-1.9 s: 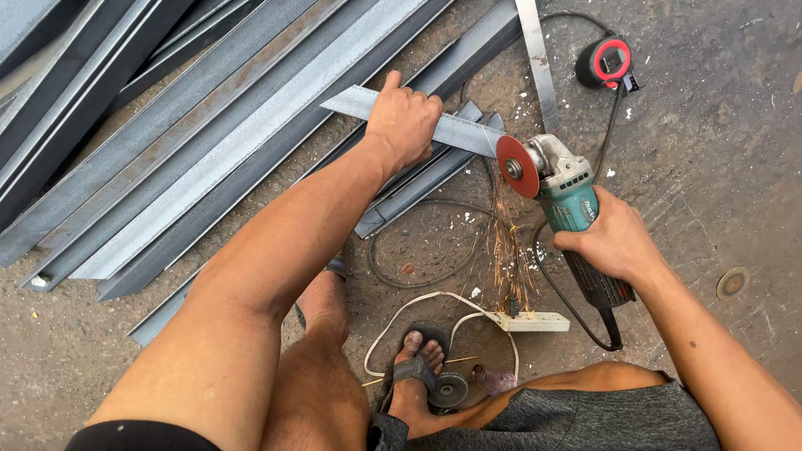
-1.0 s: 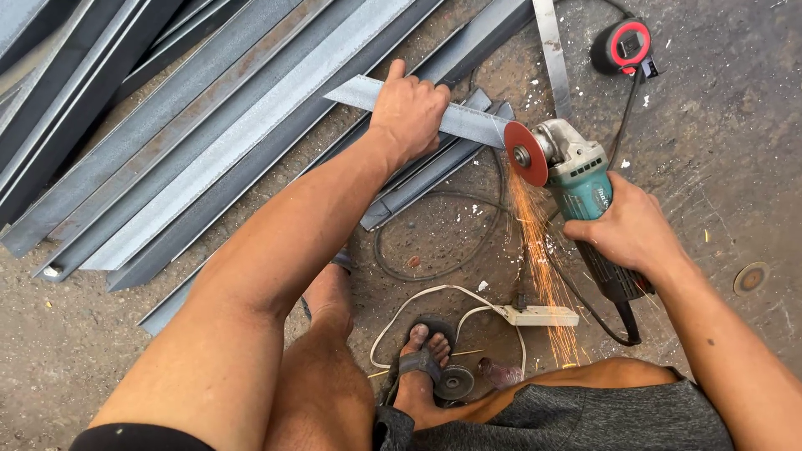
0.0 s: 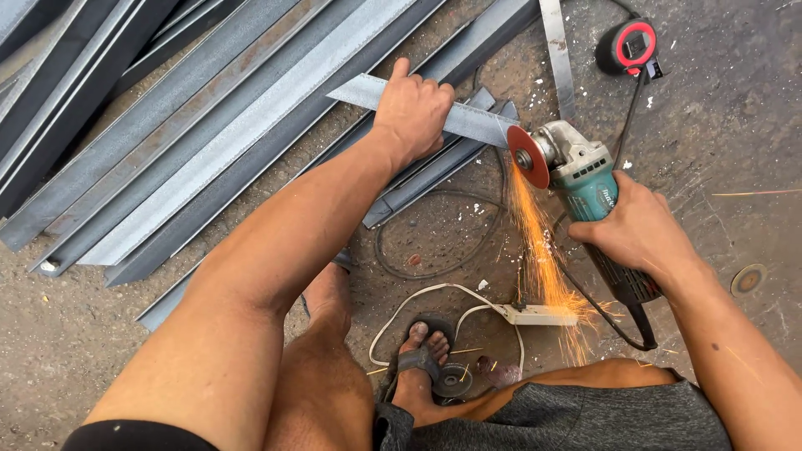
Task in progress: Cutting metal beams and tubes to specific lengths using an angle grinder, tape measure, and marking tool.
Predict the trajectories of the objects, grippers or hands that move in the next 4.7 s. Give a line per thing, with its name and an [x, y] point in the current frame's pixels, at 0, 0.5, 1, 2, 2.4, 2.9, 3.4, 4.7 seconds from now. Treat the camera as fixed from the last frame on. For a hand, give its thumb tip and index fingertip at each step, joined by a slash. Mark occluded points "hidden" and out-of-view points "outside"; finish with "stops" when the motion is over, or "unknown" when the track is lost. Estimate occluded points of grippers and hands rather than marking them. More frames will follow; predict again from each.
teal angle grinder with red disc: [593, 199] [592, 193] [591, 192] [587, 183] [582, 177] [580, 168] [576, 157] [594, 182]
right hand: [573, 231]/[596, 205] [574, 228]/[597, 203] [573, 226]/[598, 201] [567, 218]/[592, 193] [565, 213]/[591, 187] [561, 204]/[586, 177] [555, 193]/[579, 164] [572, 220]/[596, 188]

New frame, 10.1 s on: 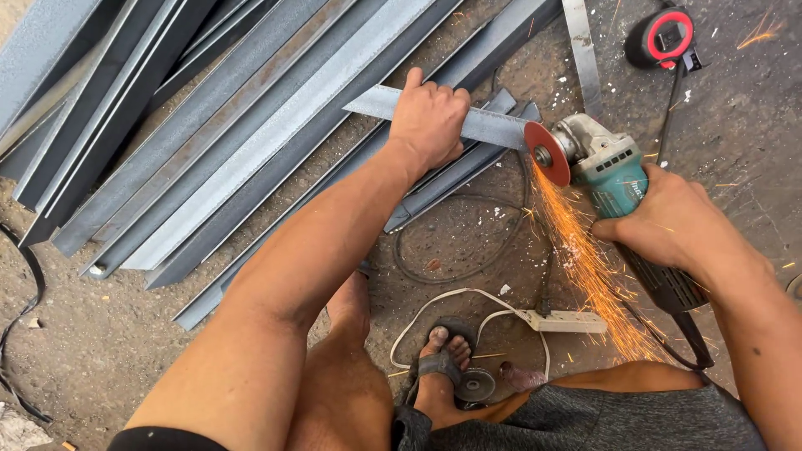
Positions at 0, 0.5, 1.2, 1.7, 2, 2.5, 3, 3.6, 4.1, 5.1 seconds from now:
teal angle grinder with red disc: [619, 192] [620, 192] [614, 173] [614, 173] [615, 177] [615, 178] [617, 181] [614, 176] [617, 166] [615, 164]
right hand: [596, 230]/[626, 202] [596, 232]/[627, 201] [590, 212]/[623, 177] [592, 213]/[619, 182] [592, 217]/[621, 182] [594, 219]/[624, 190] [592, 223]/[623, 193] [592, 216]/[622, 183] [597, 208]/[627, 178] [593, 206]/[622, 171]

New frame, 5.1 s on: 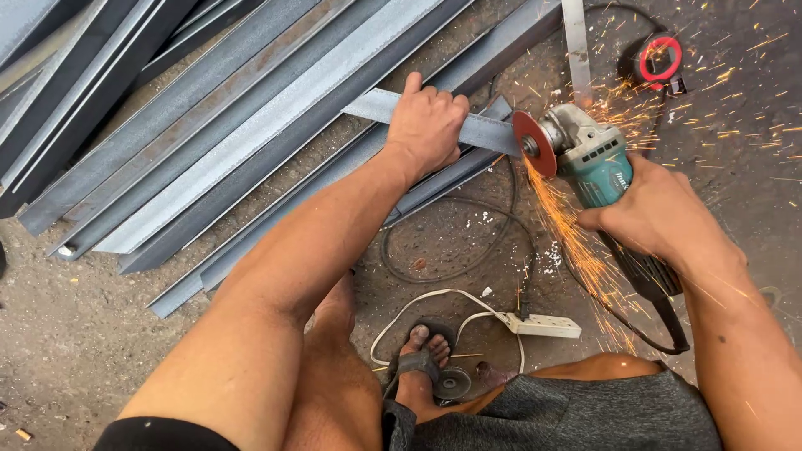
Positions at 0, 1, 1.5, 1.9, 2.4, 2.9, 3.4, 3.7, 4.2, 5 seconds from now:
left hand: [448, 138]/[449, 120] [449, 136]/[449, 123] [449, 138]/[449, 122] [448, 139]/[448, 123] [452, 141]/[449, 123] [454, 138]/[453, 121] [457, 150]/[459, 103] [454, 153]/[455, 109] [448, 119]/[457, 114] [444, 120]/[456, 116]
right hand: [581, 220]/[610, 188] [579, 220]/[603, 198] [581, 222]/[606, 198] [580, 223]/[608, 192] [574, 216]/[610, 189] [589, 217]/[616, 198] [593, 209]/[621, 189] [580, 215]/[608, 198] [576, 220]/[603, 202] [573, 224]/[600, 195]

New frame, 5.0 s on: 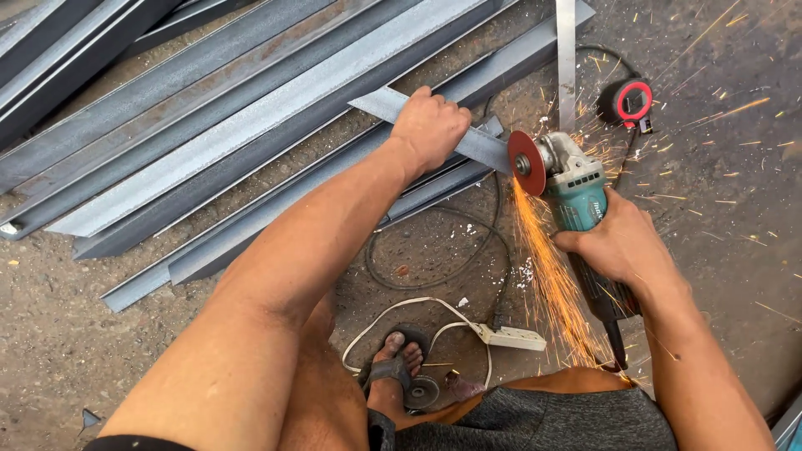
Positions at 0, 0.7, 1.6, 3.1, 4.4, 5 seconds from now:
teal angle grinder with red disc: [581, 209] [581, 211] [579, 209] [577, 209] [572, 202] [616, 198]
short mitered steel angle bar: [435, 130] [435, 130] [435, 132] [435, 132] [435, 131] [427, 109]
left hand: [442, 133]/[453, 131] [445, 131]/[453, 130] [450, 129]/[454, 129] [452, 129]/[454, 130] [454, 129]/[457, 129] [428, 122]/[434, 115]
right hand: [562, 241]/[585, 217] [564, 243]/[586, 227] [563, 241]/[585, 221] [559, 241]/[583, 222] [555, 237]/[582, 218] [590, 223]/[619, 206]

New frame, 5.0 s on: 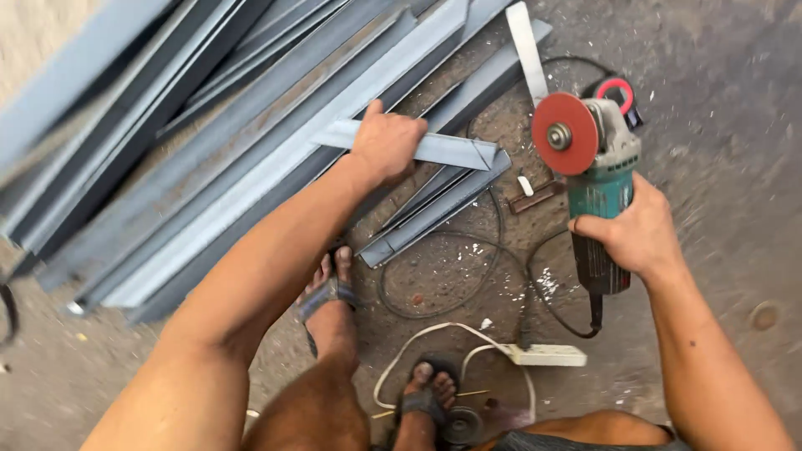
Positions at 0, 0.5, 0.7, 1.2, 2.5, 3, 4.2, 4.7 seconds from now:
teal angle grinder with red disc: [599, 195] [591, 243] [580, 246] [567, 246] [584, 242] [563, 246] [557, 248] [555, 250]
short mitered steel angle bar: [405, 144] [416, 163] [415, 163] [415, 168] [418, 138] [419, 141] stops
left hand: [408, 155]/[412, 148] [431, 199]/[420, 166] [429, 198]/[420, 162] [418, 192]/[424, 157] [415, 157]/[432, 140] [418, 152]/[434, 146] [423, 154]/[436, 149] [423, 157]/[436, 150]
right hand: [577, 224]/[605, 203] [574, 268]/[592, 253] [564, 273]/[581, 257] [549, 274]/[565, 253] [570, 268]/[584, 245] [550, 270]/[569, 251] [540, 271]/[563, 250] [538, 273]/[560, 252]

